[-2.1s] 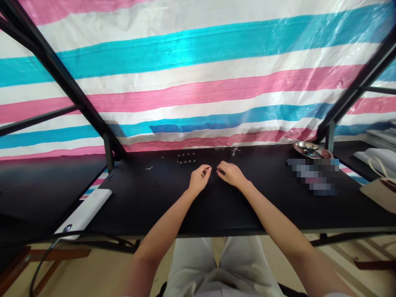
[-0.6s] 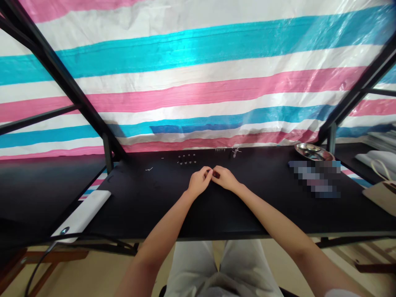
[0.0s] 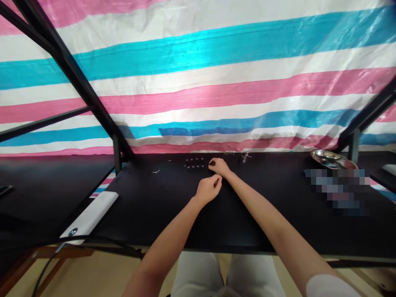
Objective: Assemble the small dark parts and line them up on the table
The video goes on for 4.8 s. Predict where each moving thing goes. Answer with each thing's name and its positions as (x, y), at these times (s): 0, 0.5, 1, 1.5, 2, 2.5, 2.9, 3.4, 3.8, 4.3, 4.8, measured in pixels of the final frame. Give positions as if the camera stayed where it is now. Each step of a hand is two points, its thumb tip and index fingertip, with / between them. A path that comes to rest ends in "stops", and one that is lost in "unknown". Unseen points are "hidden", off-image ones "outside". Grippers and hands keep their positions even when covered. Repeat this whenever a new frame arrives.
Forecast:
left hand: (220, 180)/(222, 181) (223, 184)/(225, 184) (223, 184)/(225, 185) (223, 184)/(225, 186) (223, 185)/(225, 186) (223, 185)/(224, 187) (222, 184)/(224, 186) (228, 185)/(230, 183) (240, 173)/(240, 163) (239, 164)/(240, 156) (231, 157)/(232, 156)
right hand: (210, 167)/(209, 165) (208, 166)/(210, 166) (206, 166)/(209, 165) (205, 166)/(209, 164) (205, 166)/(208, 164) (208, 169)/(211, 167) (222, 173)/(226, 171) (245, 168)/(251, 167) (243, 163)/(247, 162) (243, 162)/(245, 161) (243, 163)/(245, 165)

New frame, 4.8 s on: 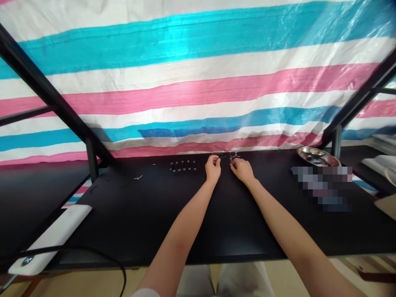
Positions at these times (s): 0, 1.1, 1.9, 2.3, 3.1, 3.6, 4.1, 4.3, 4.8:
small dark bar with shiny ends: (233, 163) (228, 165) (218, 166) (202, 165) (199, 166) stops
left hand: (219, 159)/(219, 158) (226, 162)/(226, 161) (208, 183)/(210, 180) (212, 191)/(216, 189) (214, 194)/(219, 192) (216, 198)/(219, 196) (211, 193)/(215, 186) (209, 189)/(214, 188) (209, 188)/(214, 187)
right hand: (231, 165)/(233, 166) (228, 166)/(230, 167) (217, 169)/(220, 172) (200, 168)/(204, 171) (200, 171)/(201, 168) (204, 170)/(201, 169) (209, 169)/(206, 169) (211, 172)/(208, 172) (254, 173)/(251, 167)

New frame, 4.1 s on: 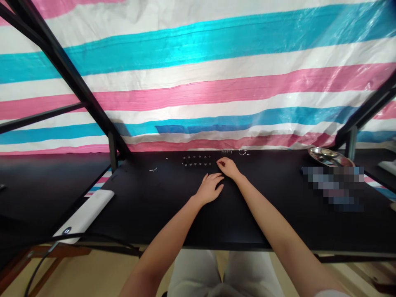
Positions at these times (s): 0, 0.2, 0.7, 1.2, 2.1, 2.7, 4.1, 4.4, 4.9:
small dark bar with shiny ends: (210, 161) (210, 161) (210, 161) (210, 161) (210, 161) (210, 161) (218, 169) (219, 169) (224, 164)
left hand: (222, 185)/(226, 179) (220, 181)/(224, 181) (221, 180)/(224, 180) (221, 181)/(225, 180) (222, 180)/(223, 183) (221, 178)/(221, 182) (215, 170)/(213, 167) stops
right hand: (219, 164)/(217, 164) (222, 167)/(219, 167) (264, 169)/(261, 164) (294, 171)/(302, 163) (269, 169)/(266, 168) (221, 175)/(221, 171) (226, 172)/(223, 168) (224, 170)/(223, 169) (232, 164)/(231, 164)

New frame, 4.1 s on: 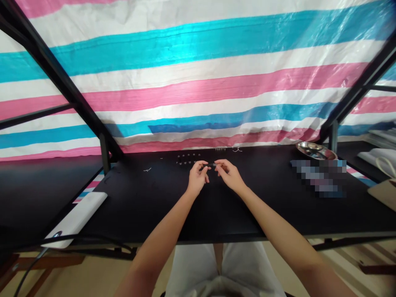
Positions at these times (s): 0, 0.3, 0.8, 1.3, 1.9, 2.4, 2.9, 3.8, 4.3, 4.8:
small dark bar with shiny ends: (211, 165) (212, 165) (217, 160) (212, 168) (214, 170) (214, 171) (236, 154) stops
left hand: (208, 166)/(207, 164) (210, 168)/(209, 165) (209, 166)/(207, 165) (213, 169)/(211, 168) (212, 170)/(212, 169) (213, 171)/(209, 169) (214, 173)/(210, 171) (217, 180)/(221, 178) stops
right hand: (219, 167)/(216, 163) (216, 166)/(216, 165) (224, 159)/(223, 159) (214, 172)/(213, 172) (214, 176)/(213, 175) (216, 174)/(217, 177) (233, 156)/(234, 157) stops

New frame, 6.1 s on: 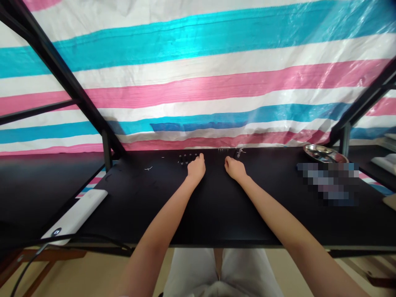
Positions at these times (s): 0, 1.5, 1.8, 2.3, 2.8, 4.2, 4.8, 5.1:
small dark bar with shiny ends: (201, 156) (218, 167) (219, 168) (217, 168) (221, 167) (220, 167) (216, 169) (212, 170)
left hand: (203, 162)/(202, 155) (214, 167)/(215, 169) (212, 166)/(214, 174) (211, 165)/(213, 177) (218, 168)/(217, 165) (214, 167)/(215, 170) (210, 164)/(213, 174) (207, 163)/(209, 169)
right hand: (226, 163)/(226, 162) (225, 165)/(224, 166) (225, 166)/(223, 166) (224, 167)/(224, 165) (226, 164)/(227, 164) (225, 165)/(226, 167) (224, 171)/(223, 169) (217, 174)/(214, 170)

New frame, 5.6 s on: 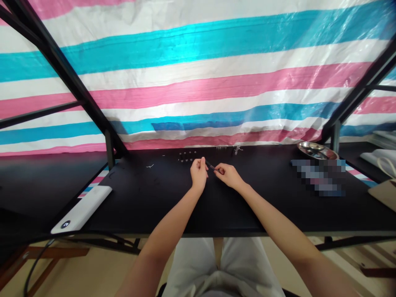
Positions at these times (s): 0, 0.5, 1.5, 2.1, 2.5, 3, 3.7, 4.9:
small dark bar with shiny ends: (210, 167) (215, 166) (218, 167) (234, 152) stops
left hand: (204, 158)/(205, 165) (216, 164)/(214, 167) (216, 169)/(216, 168) (219, 174)/(221, 175) (220, 175)/(222, 175) (220, 175)/(222, 175) (220, 175)/(223, 176) (217, 173)/(219, 172)
right hand: (216, 173)/(215, 173) (216, 169)/(217, 169) (220, 169)/(220, 168) (233, 154)/(235, 156) (232, 154)/(234, 156) (232, 155)/(234, 157) (234, 156)/(235, 157) (218, 170)/(219, 171)

